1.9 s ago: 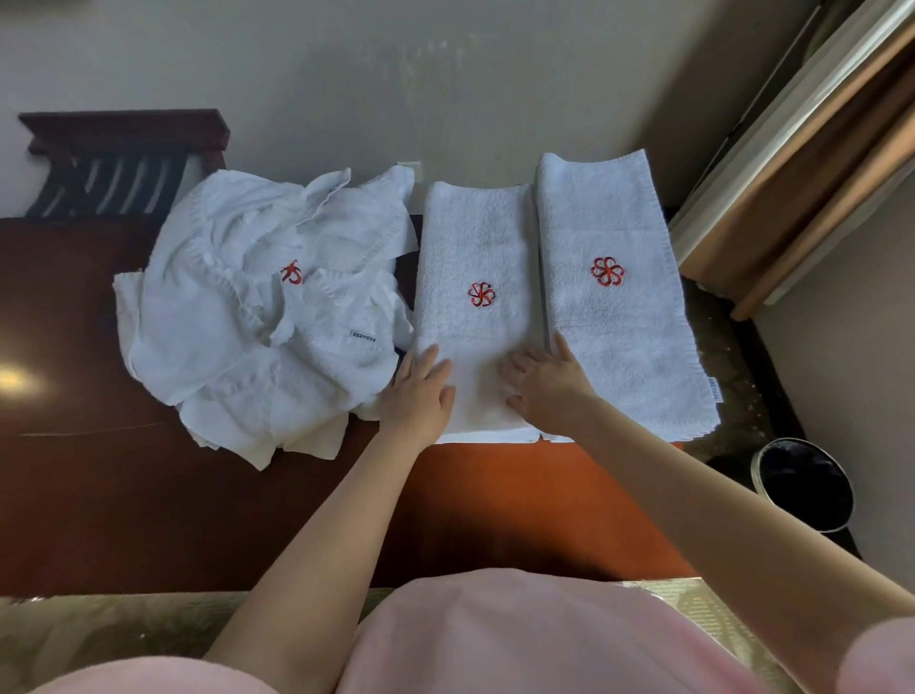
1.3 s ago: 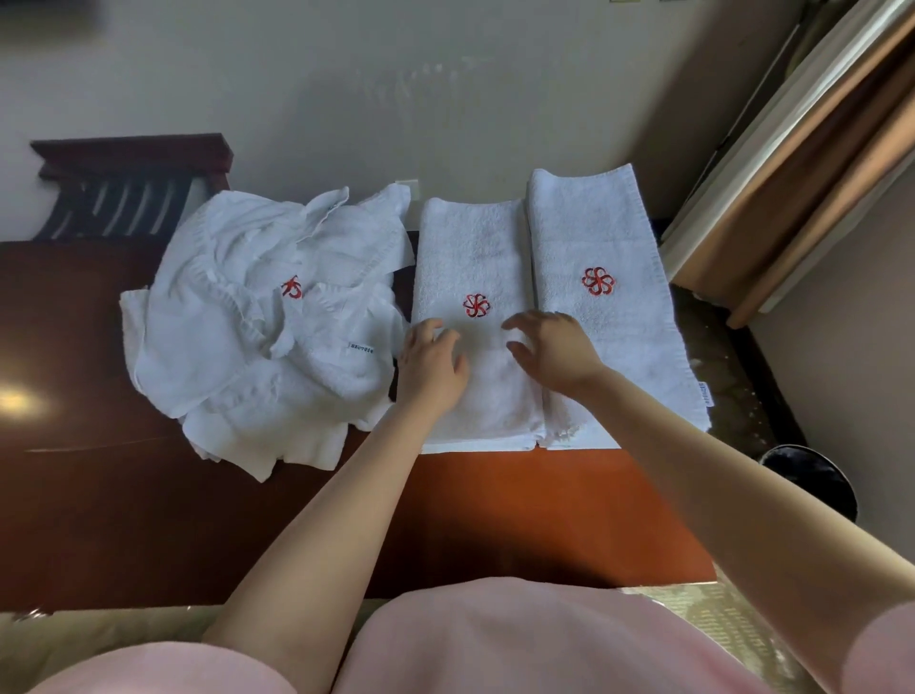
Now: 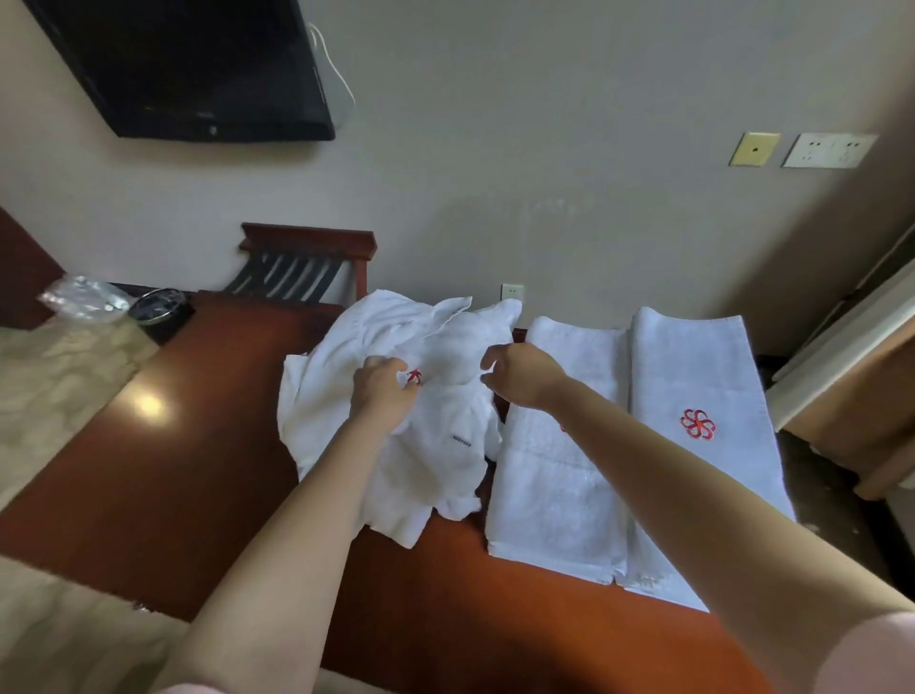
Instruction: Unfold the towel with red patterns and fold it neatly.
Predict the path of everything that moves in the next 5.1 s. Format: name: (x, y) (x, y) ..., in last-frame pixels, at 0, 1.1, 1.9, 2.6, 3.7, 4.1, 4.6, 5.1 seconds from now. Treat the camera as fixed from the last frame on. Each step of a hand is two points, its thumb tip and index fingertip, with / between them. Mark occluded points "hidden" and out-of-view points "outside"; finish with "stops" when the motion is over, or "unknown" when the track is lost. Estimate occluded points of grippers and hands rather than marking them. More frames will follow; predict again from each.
white towel with red flower emblem: (360, 375) (273, 349) (64, 308) (84, 396) (85, 403) (73, 402) (93, 407) (142, 419)
left hand: (412, 377)/(405, 369) (232, 313)/(229, 311) (24, 236)/(74, 235) (92, 342)/(99, 364) (80, 314)/(91, 321) (80, 286)/(91, 290) (116, 316)/(127, 316) (157, 363)/(163, 351)
right hand: (485, 372)/(484, 365) (245, 351)/(300, 282) (54, 241)/(67, 244) (118, 342)/(123, 352) (141, 343)/(173, 342) (107, 343)/(127, 342) (77, 368)/(88, 357) (179, 397)/(180, 399)

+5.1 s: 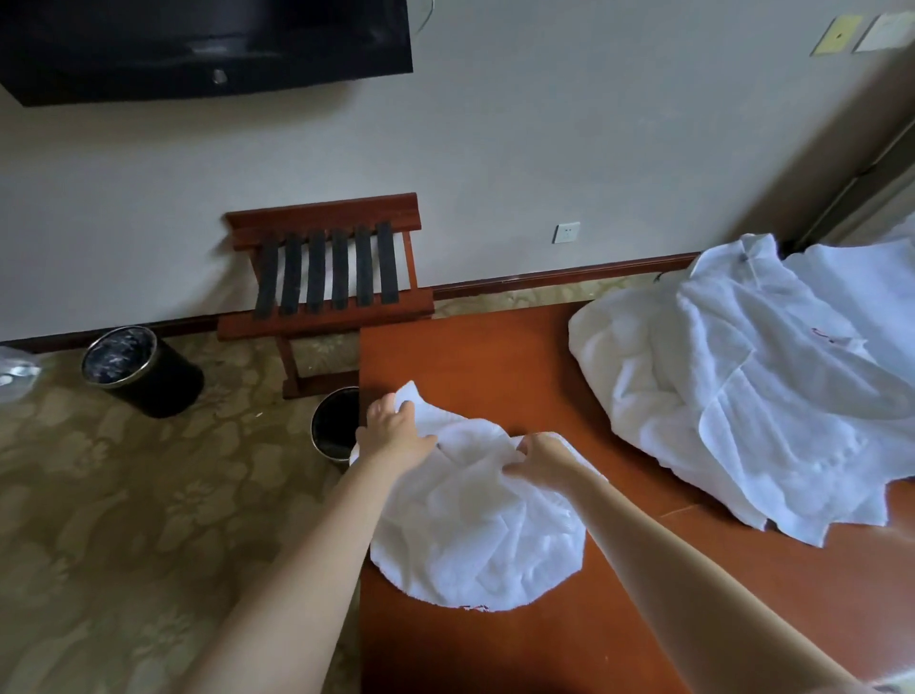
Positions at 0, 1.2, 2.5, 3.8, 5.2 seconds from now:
white towel with red flower emblem: (476, 512) (495, 505) (457, 274) (486, 481) (503, 530)
left hand: (433, 433)/(409, 414) (484, 556)/(464, 473) (409, 256)/(401, 212) (400, 614)/(411, 608) outside/(435, 615)
right hand: (506, 466)/(525, 468) (523, 561)/(510, 465) (509, 253)/(489, 233) (532, 591)/(540, 562) (568, 647)/(561, 601)

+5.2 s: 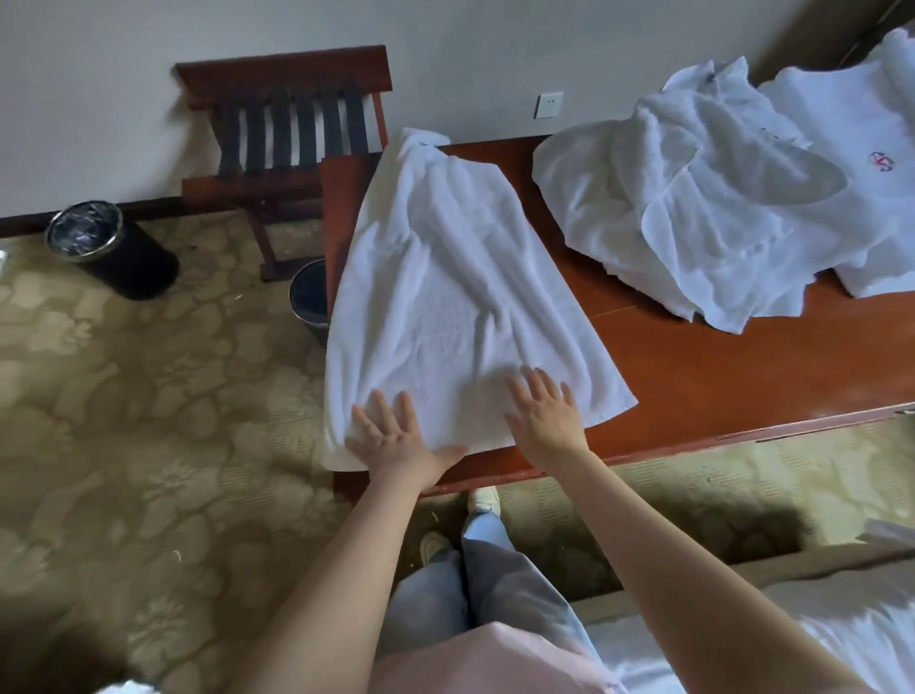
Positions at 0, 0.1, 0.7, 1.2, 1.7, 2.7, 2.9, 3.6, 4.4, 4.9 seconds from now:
white towel with red flower emblem: (457, 318) (453, 318) (455, 325) (469, 318) (445, 258) (440, 212) (432, 197) (444, 222) (444, 230) (438, 175)
left hand: (466, 444)/(398, 391) (465, 452)/(397, 398) (434, 357)/(405, 350) (406, 155)/(391, 175) (403, 129)/(395, 139) (356, 99)/(342, 72) (344, 80)/(323, 44) (397, 116)/(375, 53) (319, 105)/(318, 98) outside
right hand: (511, 407)/(508, 377) (506, 413)/(508, 389) (497, 324)/(500, 315) (483, 162)/(480, 158) (464, 135)/(463, 137) (456, 78)/(460, 77) (445, 20)/(444, 19) (452, 44)/(447, 38) (531, 79)/(525, 92) outside

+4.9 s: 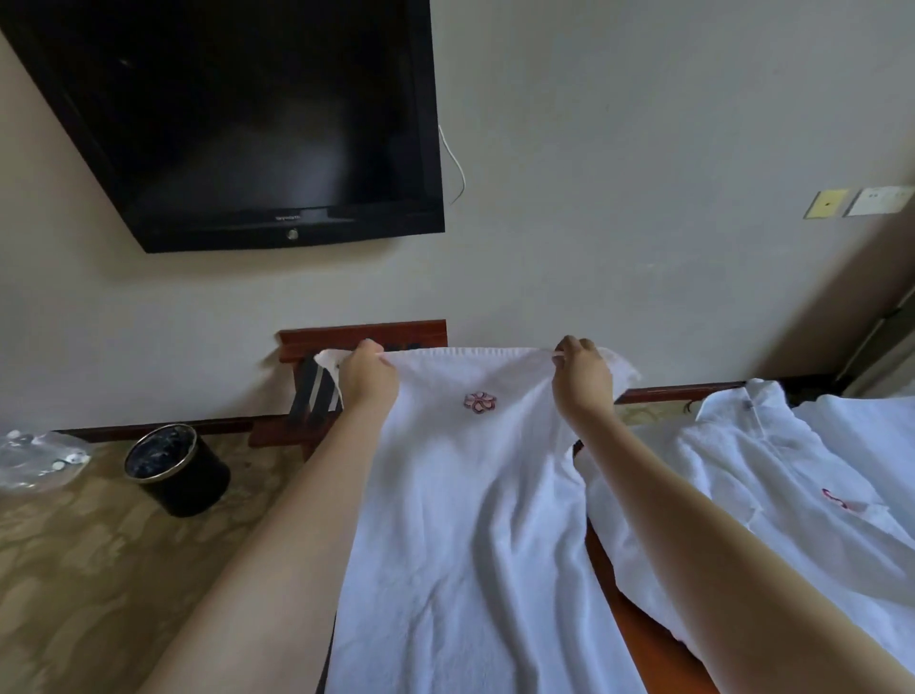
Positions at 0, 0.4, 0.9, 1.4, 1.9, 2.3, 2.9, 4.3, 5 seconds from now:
white towel with red flower emblem: (475, 529) (481, 488) (485, 585) (494, 678) (493, 658) (493, 653) (494, 647) (510, 623) (494, 619)
left hand: (369, 360)/(377, 356) (390, 348)/(389, 332) (390, 437)/(390, 430) (379, 565)/(380, 575) (382, 688)/(384, 687) (443, 693)/(440, 648) (449, 680)/(437, 651) (524, 531)/(504, 498) (480, 511)/(469, 482)
right hand: (568, 358)/(561, 358) (564, 339)/(559, 343) (558, 434)/(557, 440) (587, 570)/(582, 566) (594, 675)/(585, 661) (561, 603)/(581, 581) (621, 651)/(622, 616) (600, 468)/(609, 470) (522, 491)/(525, 467)

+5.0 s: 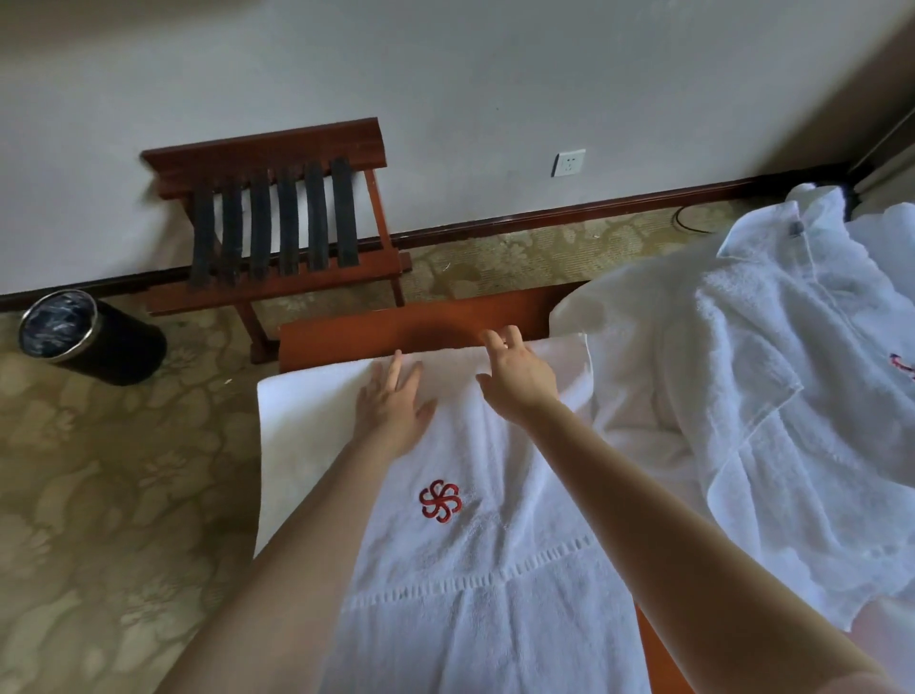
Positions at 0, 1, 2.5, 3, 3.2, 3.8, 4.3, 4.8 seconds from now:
white towel with red flower emblem: (450, 515) (446, 556) (450, 566) (441, 621) (433, 642) (433, 676) (439, 657) (449, 637)
left hand: (430, 395)/(414, 358) (379, 582)/(375, 575) (303, 575)/(306, 561) (272, 663)/(302, 620) outside/(301, 654) outside outside outside
right hand: (480, 370)/(485, 338) (540, 555)/(535, 538) (555, 525)/(544, 505) (602, 635)/(577, 608) outside/(574, 672) outside outside outside

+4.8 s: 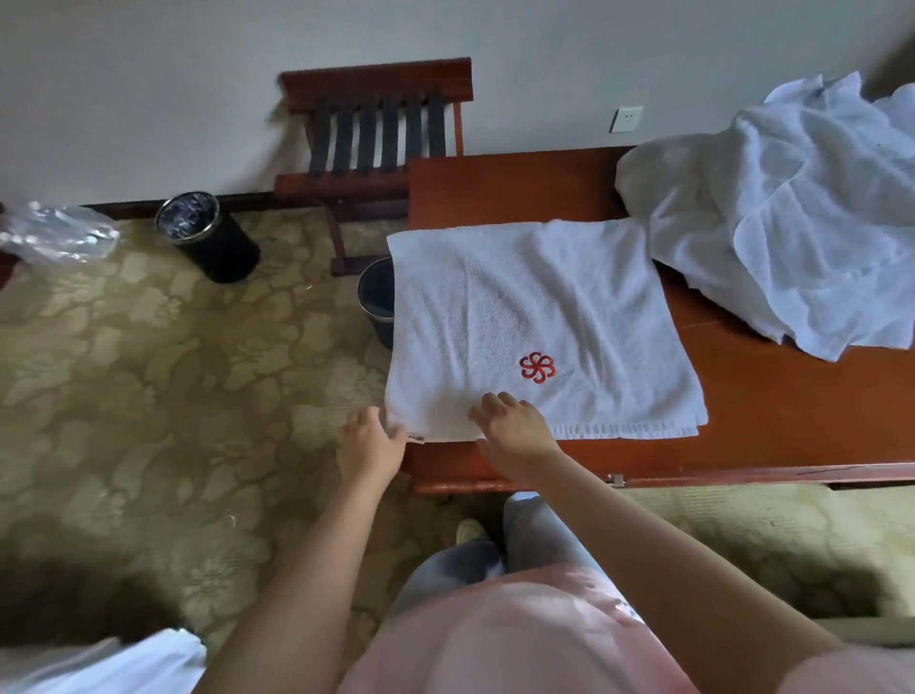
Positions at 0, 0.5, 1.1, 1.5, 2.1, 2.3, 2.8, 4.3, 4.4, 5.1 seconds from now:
white towel with red flower emblem: (536, 329) (535, 329) (533, 336) (533, 339) (524, 341) (519, 343) (526, 344) stops
left hand: (398, 424)/(379, 416) (408, 403)/(401, 424) (396, 423)/(387, 429) (393, 432)/(392, 432) (503, 408)/(502, 387) (536, 423)/(527, 391) (541, 443)/(533, 386) (520, 301)/(490, 274) (526, 307)/(489, 272) (511, 281)/(497, 259)
right hand: (485, 430)/(475, 410) (488, 419)/(470, 407) (501, 454)/(484, 440) (511, 463)/(488, 448) (588, 426)/(578, 409) (647, 444)/(640, 418) (671, 466)/(659, 456) (570, 285)/(575, 261) (572, 283)/(579, 256) (544, 276)/(542, 257)

